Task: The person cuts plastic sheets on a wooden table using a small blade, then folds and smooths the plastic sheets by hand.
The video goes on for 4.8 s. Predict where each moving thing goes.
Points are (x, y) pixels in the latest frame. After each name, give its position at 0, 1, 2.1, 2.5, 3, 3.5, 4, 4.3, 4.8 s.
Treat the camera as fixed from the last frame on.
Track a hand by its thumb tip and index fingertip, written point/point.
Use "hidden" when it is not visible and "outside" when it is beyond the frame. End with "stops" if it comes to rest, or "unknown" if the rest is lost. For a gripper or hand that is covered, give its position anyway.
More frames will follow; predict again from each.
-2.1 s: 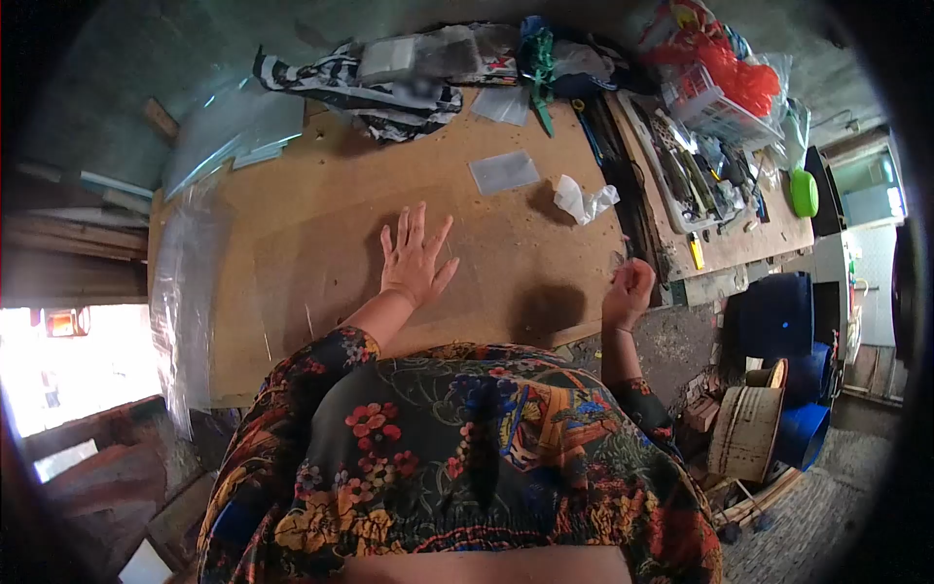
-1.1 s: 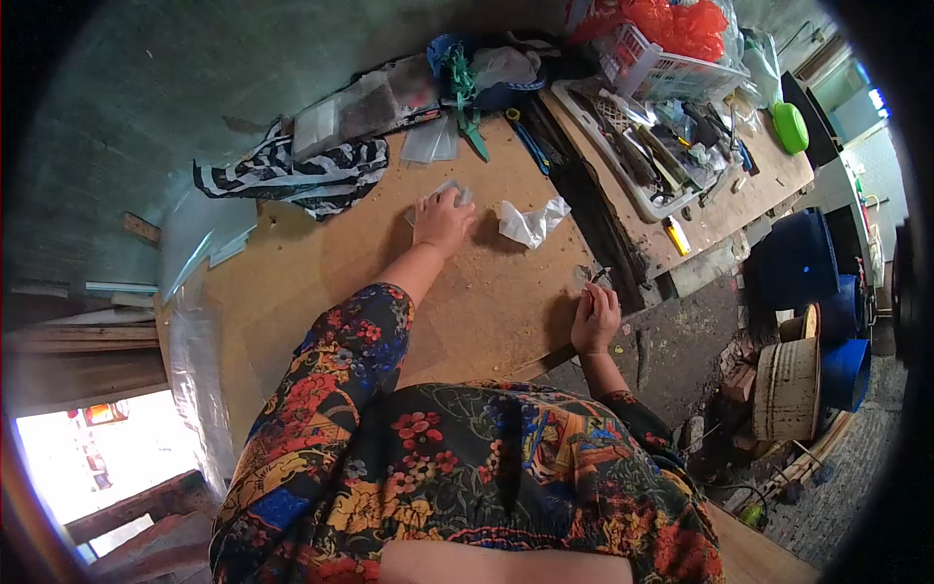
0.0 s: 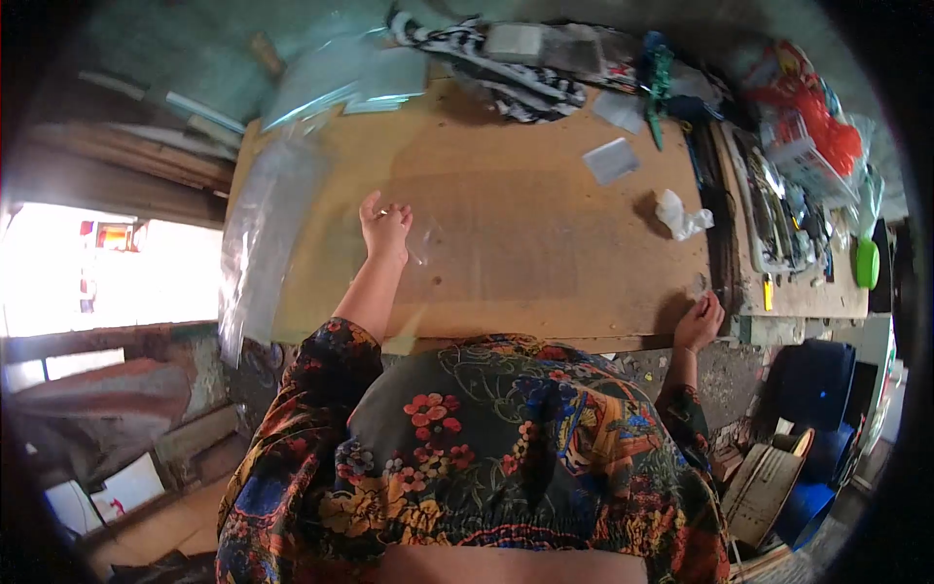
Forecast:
small thin blade: (708, 295) (595, 268) (351, 238) (340, 240) (347, 239) (433, 212) (698, 298) (709, 295) (707, 300)
left hand: (401, 210)/(387, 194) (358, 258)/(352, 227) (355, 266)/(347, 233) unknown
right hand: (704, 297)/(709, 290) (580, 286)/(590, 275) (396, 246)/(394, 234) (382, 246)/(378, 237) (381, 245)/(377, 238) (461, 233)/(464, 218) (685, 307)/(695, 302) (700, 304)/(706, 299) (594, 260)/(620, 222)

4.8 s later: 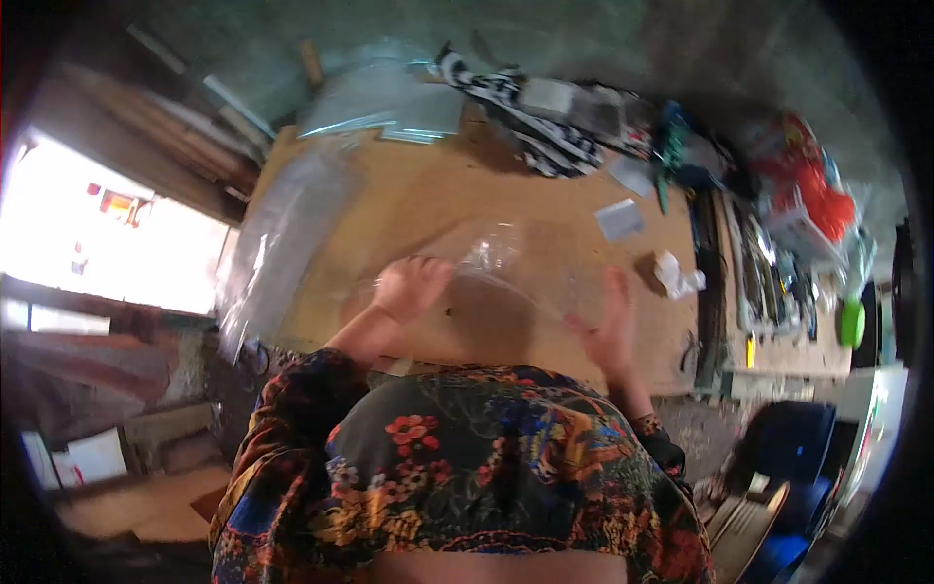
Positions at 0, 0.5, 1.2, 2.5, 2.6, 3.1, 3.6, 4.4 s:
large clear plastic sheet: (489, 277) (365, 288) (297, 246) (315, 252) (314, 248) (328, 235) (319, 243) (320, 236)
stack of large clear plastic sheets: (285, 241) (285, 241) (285, 241) (285, 241) (285, 241) (304, 249) (298, 251) (303, 245)
left hand: (443, 280)/(438, 271) (265, 289)/(266, 282) (223, 312)/(221, 305) (260, 326)/(258, 316) (234, 315)/(222, 305) (262, 271)/(248, 265) (264, 291)/(247, 288) (268, 291)/(250, 288)
right hand: (586, 309)/(613, 276) (412, 225)/(409, 227) (334, 177)/(331, 175) (349, 243)/(321, 213) (334, 294)/(293, 259) (333, 317)/(302, 295) (334, 318)/(302, 300) (333, 312)/(301, 291)

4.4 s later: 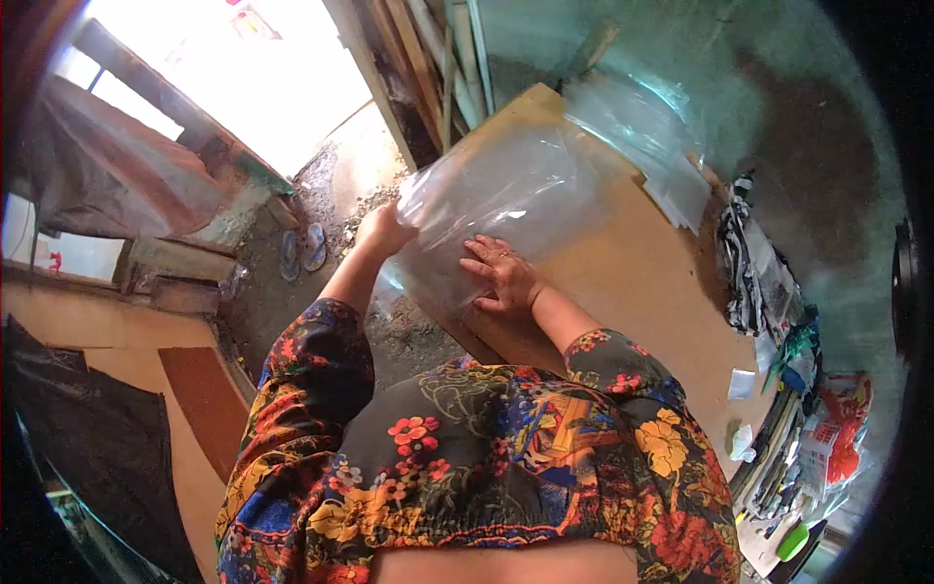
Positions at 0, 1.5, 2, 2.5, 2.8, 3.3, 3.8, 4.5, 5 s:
stack of large clear plastic sheets: (489, 215) (502, 262) (546, 258) (535, 269) (547, 271) (759, 108) (622, 112) (630, 113) (630, 113)
stack of narrow plastic strips: (674, 196) (674, 196) (674, 196) (674, 196) (674, 196) (674, 196) (670, 202) (667, 208) (561, 247)
left hand: (416, 231)/(393, 212) (384, 206)/(408, 233) (504, 244)/(527, 292) (483, 307)/(493, 300) (478, 293)/(482, 289) (487, 258)/(481, 220) (490, 287)/(487, 244) (481, 270)/(478, 230) (581, 258)/(601, 271)
right hand: (480, 302)/(462, 261) (528, 307)/(513, 300) (579, 278)/(572, 278) (557, 319)/(570, 274) (535, 327)/(525, 297) (740, 147)/(747, 129) (626, 163)/(621, 136) (673, 230)/(677, 232) (604, 319)/(608, 295)

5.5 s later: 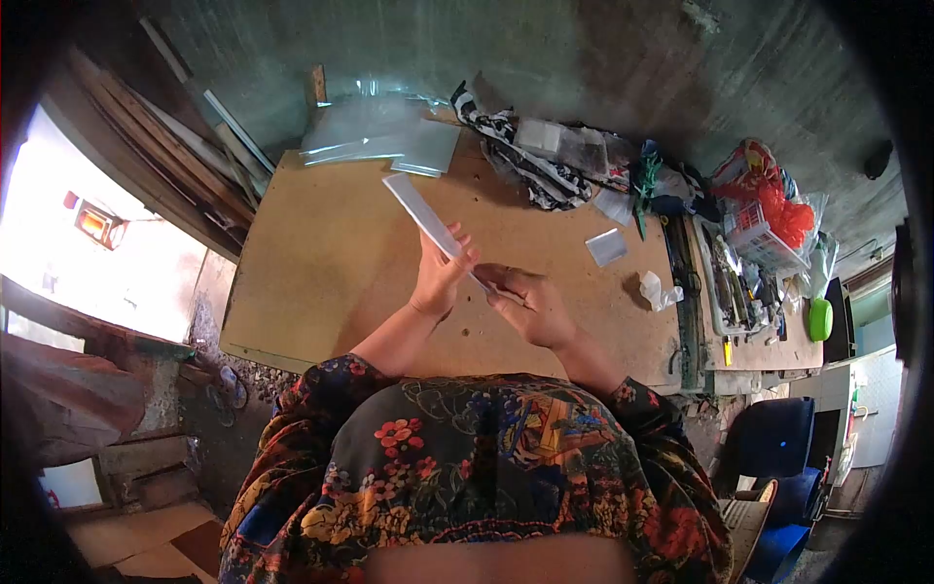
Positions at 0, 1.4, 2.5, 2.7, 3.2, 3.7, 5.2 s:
stack of narrow plastic strips: (433, 229) (459, 256) (376, 197) stops
single clear plastic strip: hidden (553, 268) (624, 277) (564, 311) (539, 315) (514, 294) (506, 279)
left hand: (468, 249)/(435, 216) (428, 258)/(426, 244) (353, 199)/(343, 203) (471, 248)/(457, 231) (509, 297)/(513, 274) (462, 258)/(458, 254) (502, 292)/(503, 285)
right hand: (490, 297)/(481, 273) (554, 278)/(549, 280) (628, 280)/(623, 287) (590, 285)/(580, 290) (552, 279)/(542, 299) (566, 313)/(568, 305) (527, 271)/(534, 256)

